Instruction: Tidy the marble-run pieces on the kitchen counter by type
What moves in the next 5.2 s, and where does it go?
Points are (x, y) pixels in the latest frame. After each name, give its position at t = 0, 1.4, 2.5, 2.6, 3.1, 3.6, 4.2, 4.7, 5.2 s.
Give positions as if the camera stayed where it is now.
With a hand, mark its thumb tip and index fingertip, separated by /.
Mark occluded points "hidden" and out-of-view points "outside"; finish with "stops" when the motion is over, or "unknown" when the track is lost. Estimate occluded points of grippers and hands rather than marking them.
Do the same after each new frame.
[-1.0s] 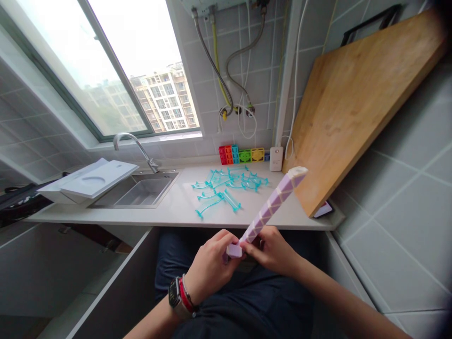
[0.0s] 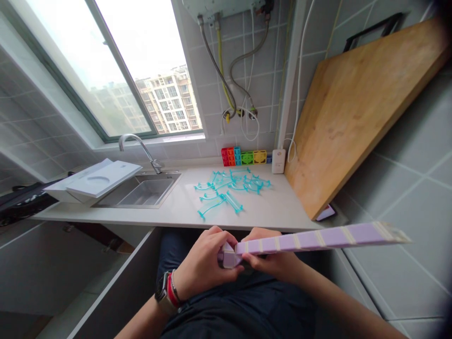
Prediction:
purple and white snake puzzle: (297, 242) (271, 228) (287, 247) (289, 246) (280, 252) (291, 240) (303, 240) (313, 246) (309, 268)
left hand: (238, 271)/(236, 251) (239, 248)/(242, 236) (248, 267)/(246, 258) (250, 273)/(247, 262) (227, 283)/(234, 261) (246, 267)/(235, 253) (239, 255)/(237, 239) (241, 265)/(242, 247) (246, 262)/(250, 249)
right hand: (245, 257)/(244, 254) (249, 244)/(250, 250) (248, 260)/(248, 257) (248, 261)/(249, 259) (245, 284)/(244, 267) (248, 257)/(256, 255) (245, 254)/(245, 246) (246, 262)/(245, 252) (246, 260)/(244, 245)

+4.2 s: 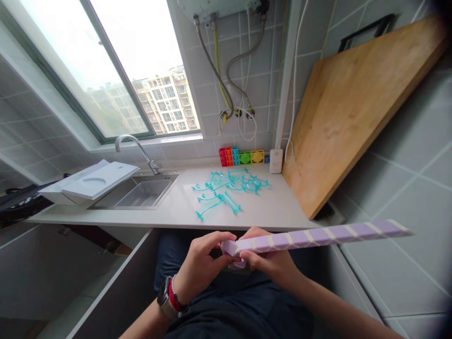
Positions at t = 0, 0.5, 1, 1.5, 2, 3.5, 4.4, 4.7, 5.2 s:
purple and white snake puzzle: (300, 239) (310, 245) (305, 268) (300, 268) (299, 265) (291, 240) (307, 266) (283, 277) (304, 269)
left hand: (236, 256)/(235, 240) (239, 266)/(240, 247) (243, 263)/(247, 250) (230, 267)/(239, 287) (235, 259)/(239, 268) (231, 275)/(231, 259) (231, 250)/(232, 239) (233, 258)/(234, 249) (229, 257)/(231, 257)
right hand: (242, 254)/(243, 247) (243, 262)/(242, 252) (243, 261)/(241, 245) (251, 292)/(238, 267) (247, 271)/(239, 249) (240, 272)/(235, 259) (242, 254)/(244, 241) (238, 266)/(234, 246) (236, 263)/(235, 253)

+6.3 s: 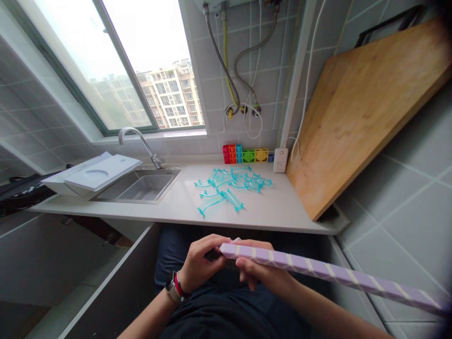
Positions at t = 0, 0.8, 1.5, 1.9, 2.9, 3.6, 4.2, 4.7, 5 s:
purple and white snake puzzle: (300, 264) (276, 246) (301, 258) (270, 274) (273, 272) (263, 276) (265, 281) (268, 279) (259, 284)
left hand: (227, 256)/(233, 245) (225, 281)/(234, 269) (232, 269)/(227, 246) (224, 256)/(227, 245) (223, 253)/(222, 245) (226, 253)/(228, 236) (226, 257)/(232, 242) (221, 259)/(226, 245) (224, 275)/(225, 260)
right hand: (237, 263)/(230, 249) (242, 283)/(232, 271) (234, 265)/(236, 258) (232, 264)/(229, 248) (236, 262)/(227, 261) (233, 276)/(231, 244) (238, 267)/(231, 251) (233, 273)/(229, 254) (230, 287)/(224, 260)

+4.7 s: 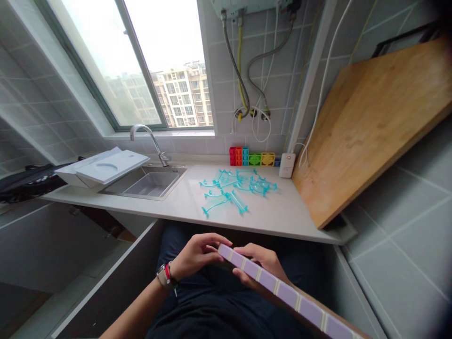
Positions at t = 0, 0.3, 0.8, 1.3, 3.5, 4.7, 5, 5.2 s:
purple and white snake puzzle: (272, 283) (262, 288) (264, 276) (260, 265) (252, 229) (187, 176) (189, 175) (190, 174)
left hand: (225, 259)/(230, 245) (227, 275)/(229, 261) (230, 256)/(237, 253) (238, 253)/(242, 248) (224, 268)/(231, 269) (183, 189)/(180, 185) (185, 188)/(183, 184) (186, 184)/(184, 180)
right hand: (237, 274)/(233, 255) (233, 288)/(229, 260) (239, 270)/(234, 257) (242, 259)/(237, 249) (272, 222)/(267, 213) (270, 224)/(271, 214) stops

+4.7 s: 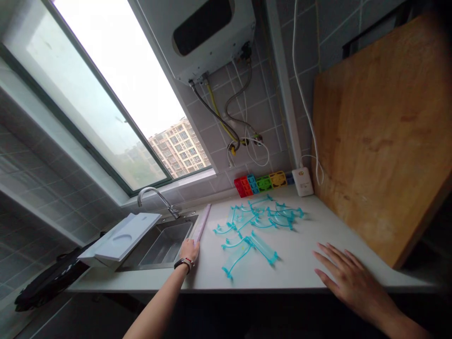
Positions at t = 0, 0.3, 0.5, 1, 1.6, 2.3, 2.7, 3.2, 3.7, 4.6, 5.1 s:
purple and white snake puzzle: (200, 226) (201, 224) (202, 223) (199, 237) stops
left hand: (199, 243)/(195, 239) (202, 241)/(199, 236) (201, 236)/(198, 231) (226, 233)/(227, 224) (237, 212)/(235, 211) (228, 211)/(224, 206) (229, 209)/(227, 204) (228, 209)/(230, 206) (228, 212)/(230, 210) (227, 212)/(228, 208) (228, 210)/(229, 206)
right hand: (318, 273)/(313, 255) (319, 277)/(314, 256) (320, 278)/(316, 256) (300, 260)/(297, 255) (254, 224)/(253, 228) (258, 226)/(258, 229) (258, 227)/(258, 230) (241, 222)/(238, 223) (243, 226)/(241, 227) (240, 221)/(239, 223) (243, 213)/(244, 210)

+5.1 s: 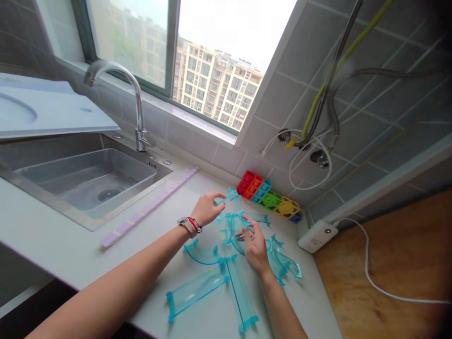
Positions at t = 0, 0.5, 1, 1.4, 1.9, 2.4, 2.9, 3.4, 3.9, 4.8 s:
clear teal marble-run track piece: (227, 198) (230, 197) (228, 196) (226, 196) (241, 207) (246, 217) (255, 226) (254, 228) (253, 228) (260, 234)
clear teal marble-run track piece: (236, 223) (253, 225) (250, 219) (247, 220) (252, 226) (249, 228) (247, 227) (243, 228) (241, 228) (250, 233)
left hand: (223, 204)/(227, 199) (235, 206)/(232, 199) (229, 207)/(230, 194) (224, 203)/(222, 190) (240, 213)/(239, 201) (247, 217)/(246, 205) (253, 227)/(252, 214) (253, 225)/(251, 214) (253, 224)/(250, 214) (259, 249)/(262, 224)
right hand: (244, 227)/(242, 221) (253, 223)/(252, 225) (254, 225)/(256, 225) (252, 226)/(252, 225) (257, 225)/(260, 227) (256, 233)/(270, 211) (254, 235)/(271, 209) (248, 234)/(266, 211) (246, 233)/(262, 210) (273, 224)/(265, 215)

